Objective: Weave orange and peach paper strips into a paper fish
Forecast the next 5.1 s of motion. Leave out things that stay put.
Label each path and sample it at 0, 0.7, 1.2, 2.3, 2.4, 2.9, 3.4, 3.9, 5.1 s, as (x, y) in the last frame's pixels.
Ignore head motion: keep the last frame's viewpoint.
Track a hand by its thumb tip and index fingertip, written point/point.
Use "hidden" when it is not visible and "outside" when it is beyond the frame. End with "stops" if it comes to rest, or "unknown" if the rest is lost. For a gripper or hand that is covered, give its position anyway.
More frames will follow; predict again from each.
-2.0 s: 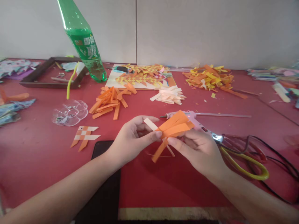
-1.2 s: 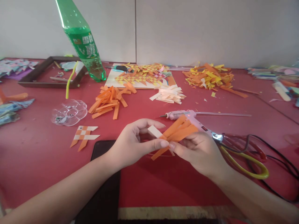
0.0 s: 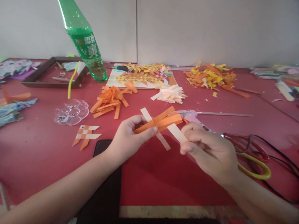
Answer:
woven orange and peach paper piece: (157, 124) (170, 136) (159, 140) (160, 143) (159, 143) (157, 143) stops
peach paper strip: (179, 135) (167, 134) (171, 150) (172, 154) (170, 154) (166, 155) stops
left hand: (159, 127)/(155, 126) (171, 139)/(169, 139) (158, 130)/(154, 136) (158, 162)/(159, 148) (159, 164)/(158, 148) (158, 165)/(157, 148) stops
right hand: (179, 143)/(183, 152) (168, 135)/(180, 152) (168, 142)/(171, 140) (166, 147)/(160, 143) (164, 149)/(160, 145) (165, 145)/(159, 141) (164, 146)/(158, 142) (164, 146)/(157, 142) (173, 147)/(157, 141)

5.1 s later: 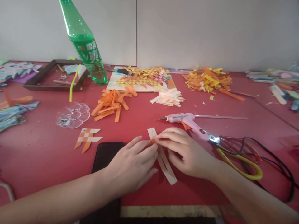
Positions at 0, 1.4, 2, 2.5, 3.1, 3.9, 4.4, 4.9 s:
pink hot glue gun: (189, 120) (189, 129) (191, 127) (188, 130) (183, 131) (182, 131) (181, 130) (192, 111)
right hand: (171, 149)/(156, 143) (190, 137)/(190, 137) (194, 132)/(199, 132) (195, 136)/(178, 139) (190, 137)/(183, 140) (190, 134)/(191, 139) (188, 135)/(193, 139) (191, 121)/(199, 121)

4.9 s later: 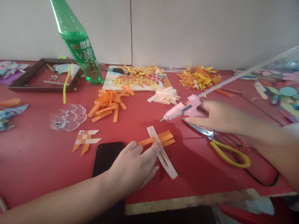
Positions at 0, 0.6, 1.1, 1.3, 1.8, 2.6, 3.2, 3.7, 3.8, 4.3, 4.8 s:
left hand: (156, 164)/(157, 148) (156, 164)/(156, 148) (154, 166)/(149, 160) (154, 165)/(151, 155) (155, 167)/(152, 159) (157, 163)/(159, 148) (157, 164)/(157, 150) (157, 164)/(158, 146) (157, 165)/(158, 147) (158, 164)/(158, 148) (157, 163)/(156, 150)
right hand: (188, 118)/(195, 117) (186, 116)/(190, 118) (162, 145)/(145, 131) (160, 138)/(151, 130) (166, 145)/(148, 125) (165, 133)/(157, 125) (164, 133)/(157, 125) (164, 136)/(158, 136) (165, 136)/(161, 139) (166, 142)/(157, 137) (165, 142)/(160, 144)

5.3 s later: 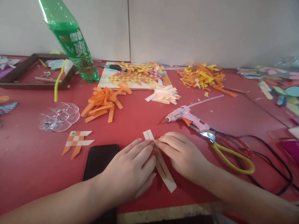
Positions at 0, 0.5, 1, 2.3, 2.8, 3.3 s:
peach paper strip: (163, 160) (163, 160) (163, 160) (163, 149) (159, 148) (158, 148)
left hand: (156, 171)/(154, 159) (155, 170)/(156, 155) (155, 170)/(157, 156) (147, 170)/(153, 156) stops
right hand: (165, 146)/(155, 144) (171, 141)/(158, 138) (173, 141)/(158, 138) (175, 133)/(172, 132) (166, 152)/(160, 153) (166, 151)/(160, 153)

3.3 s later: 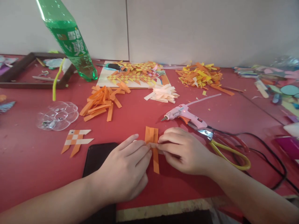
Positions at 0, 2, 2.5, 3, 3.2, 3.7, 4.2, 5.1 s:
peach paper strip: (156, 146) (161, 147) (161, 147) (161, 147) (163, 148) stops
pink hot glue gun: (184, 112) hidden (196, 140) (193, 141) (192, 142) (186, 141) (183, 139) (183, 140)
left hand: (145, 167)/(153, 153) (143, 163)/(150, 158) (145, 164)/(151, 160) (145, 166)/(152, 161) (144, 167)/(151, 158) stops

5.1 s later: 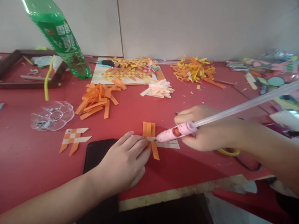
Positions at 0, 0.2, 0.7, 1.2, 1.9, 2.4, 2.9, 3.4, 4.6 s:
peach paper strip: (161, 142) (161, 143) (159, 140) (159, 140) (155, 139) (153, 141) (153, 140) (153, 139) (159, 144)
pink hot glue gun: (179, 131) (178, 130) (191, 100) (182, 107) stops
left hand: (143, 160)/(149, 151) (142, 160)/(149, 150) (141, 159)/(150, 150) (142, 160)/(149, 150) (144, 159)/(149, 150) (144, 160)/(153, 146) (144, 160)/(153, 146) (144, 161)/(152, 149) (152, 167)/(152, 150)
right hand: (184, 132)/(193, 133) (185, 130)/(193, 132) (194, 108)/(200, 111) (188, 114)/(190, 115) (158, 142)/(158, 143) (156, 136)/(159, 138) (156, 135)/(162, 138) (159, 142)/(154, 144) (162, 92)/(165, 94)

